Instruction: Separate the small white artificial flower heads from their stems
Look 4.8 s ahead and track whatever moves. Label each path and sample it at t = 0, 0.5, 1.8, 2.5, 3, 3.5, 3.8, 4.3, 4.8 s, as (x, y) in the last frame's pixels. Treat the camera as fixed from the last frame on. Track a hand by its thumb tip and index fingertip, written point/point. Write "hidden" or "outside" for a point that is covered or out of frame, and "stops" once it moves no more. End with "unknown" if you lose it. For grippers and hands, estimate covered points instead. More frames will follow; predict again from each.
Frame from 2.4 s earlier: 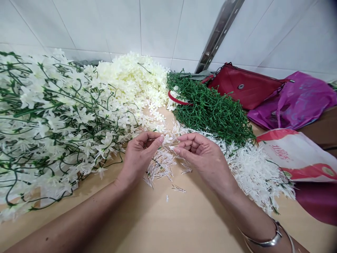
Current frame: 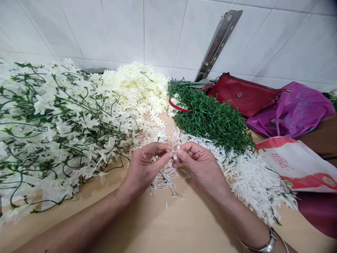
small white flower head: (175, 154) (177, 153) (185, 158) (181, 153) (175, 154) (174, 155) (174, 155) (173, 154) (176, 152)
left hand: (174, 154)/(174, 153) (175, 157)/(179, 152) (174, 159)/(187, 151) (170, 152)/(171, 159) (170, 154)/(170, 164) (169, 155)/(166, 167) (169, 156)/(166, 168) (169, 154)/(164, 168) (169, 154)/(168, 166)
right hand: (174, 149)/(175, 155) (176, 150)/(178, 151) (183, 157)/(187, 160) (180, 151)/(180, 153) (174, 152)/(176, 155) (171, 153)/(174, 157) (171, 154)/(174, 157) (169, 154)/(173, 156) (176, 152)/(175, 151)

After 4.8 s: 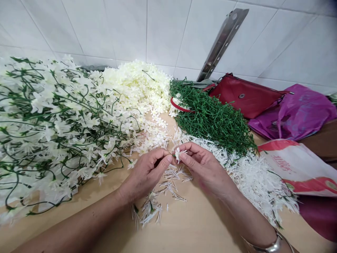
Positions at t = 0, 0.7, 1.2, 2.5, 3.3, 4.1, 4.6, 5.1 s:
small white flower head: (178, 154) (176, 159) (195, 143) hidden hidden hidden hidden hidden
thin green branched stem: (172, 154) (172, 158) (165, 154) (137, 183) hidden (159, 141) (166, 174) hidden
left hand: (171, 156)/(170, 168) (171, 159)/(169, 170) (151, 136)/(166, 146) (142, 133)/(150, 136) (171, 163)/(179, 159) (162, 152)/(164, 145) (170, 158)/(173, 161) (167, 142)/(165, 148)
right hand: (179, 154)/(177, 153) (174, 156)/(175, 159) (192, 144)/(195, 143) (146, 192)/(151, 192) (193, 193)/(190, 193) (193, 183)/(189, 178) (185, 133)/(178, 132) (177, 128)/(178, 131)

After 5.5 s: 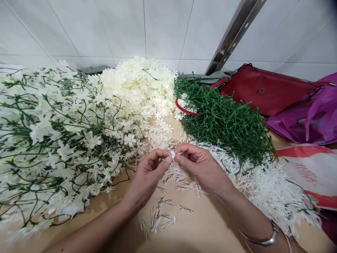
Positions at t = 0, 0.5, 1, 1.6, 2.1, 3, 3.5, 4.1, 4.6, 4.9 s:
thin green branched stem: hidden hidden (161, 157) (177, 166) (196, 161) (190, 168) (196, 173) (193, 175) (180, 152) (171, 149)
small white flower head: (172, 154) (170, 154) (171, 155) (201, 156) (207, 159) (194, 165) (201, 163) (195, 166) (186, 150) (174, 143)
left hand: (174, 157)/(172, 159) (169, 154)/(165, 161) (173, 157)/(170, 161) (181, 156)/(178, 154) (202, 156)/(195, 165) (190, 163)/(188, 174) (193, 162)/(194, 176) (190, 165)/(189, 180) (184, 152)/(183, 169) (181, 149)/(181, 156)
right hand: (172, 157)/(172, 157) (177, 154)/(176, 154) (176, 156)/(173, 158) (201, 151)/(202, 156) (209, 154)/(203, 160) (194, 160)/(193, 164) (200, 159)/(199, 165) (194, 165)/(194, 167) (198, 156)/(194, 150) (198, 149)/(192, 150)

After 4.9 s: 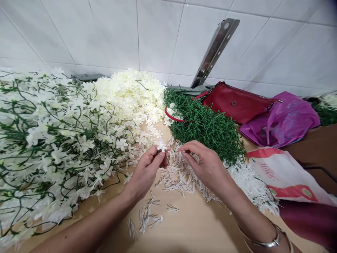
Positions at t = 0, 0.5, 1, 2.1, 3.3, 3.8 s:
thin green branched stem: (159, 151) hidden hidden hidden (156, 155) (173, 164)
small white flower head: (162, 146) (156, 143) (149, 140) (157, 151) (150, 145) (171, 150)
small white flower head: hidden hidden hidden (176, 157) (183, 158) (179, 166)
left hand: (168, 151)/(168, 158) (162, 146)/(163, 150) (155, 141)/(158, 134) (178, 156)/(170, 158) (163, 144)/(167, 151) (175, 154)/(171, 165)
right hand: (183, 151)/(177, 153) (174, 164)/(170, 169) (180, 156)/(180, 157) (184, 156)/(184, 156) (183, 155)/(182, 157) (177, 164)/(178, 166)

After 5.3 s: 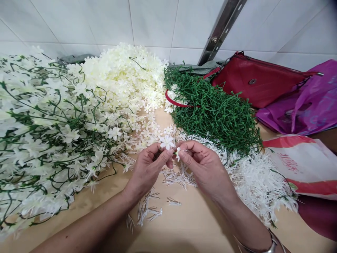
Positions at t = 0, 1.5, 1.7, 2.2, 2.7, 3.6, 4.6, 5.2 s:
small white flower head: (167, 142) (163, 147) (164, 142) (168, 141) (169, 141) (61, 110) hidden hidden
small white flower head: (178, 153) (173, 153) (174, 150) (176, 151) (174, 151) (45, 124) hidden hidden
left hand: (177, 147)/(171, 161) (172, 149)/(170, 156) (171, 145)/(169, 158) (171, 148)/(168, 160) (172, 147)/(168, 158) (28, 133)/(70, 104) (162, 168)/(168, 154) (158, 170)/(164, 172)
right hand: (177, 150)/(178, 154) (172, 150)/(174, 153) (172, 148)/(173, 151) (175, 149)/(176, 150) (172, 148)/(174, 152) (184, 147)/(177, 146) (163, 113)/(154, 111) (166, 154)/(158, 159)

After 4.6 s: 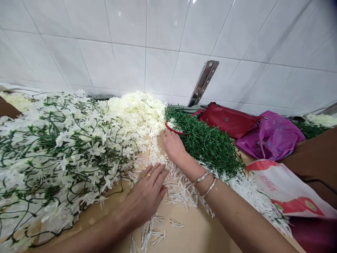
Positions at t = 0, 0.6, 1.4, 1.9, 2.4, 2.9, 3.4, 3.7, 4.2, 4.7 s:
thin green branched stem: hidden hidden hidden hidden (191, 173) (191, 193) (178, 194) stops
left hand: (165, 186)/(170, 172) (162, 186)/(168, 189) (158, 175)/(163, 175) (154, 171)/(160, 173) (157, 175)/(163, 178) (157, 173)/(159, 168) (162, 176)/(162, 168) (165, 178)/(164, 169) (167, 180)/(165, 180) (167, 180)/(164, 174)
right hand: (165, 139)/(158, 137) (168, 172)/(162, 177) (181, 156)/(171, 157) (165, 143)/(164, 147) (185, 160)/(183, 161) (181, 174)/(188, 191) (186, 164)/(183, 167) (178, 173)/(174, 176) (171, 177)/(166, 178) (180, 166)/(179, 166)

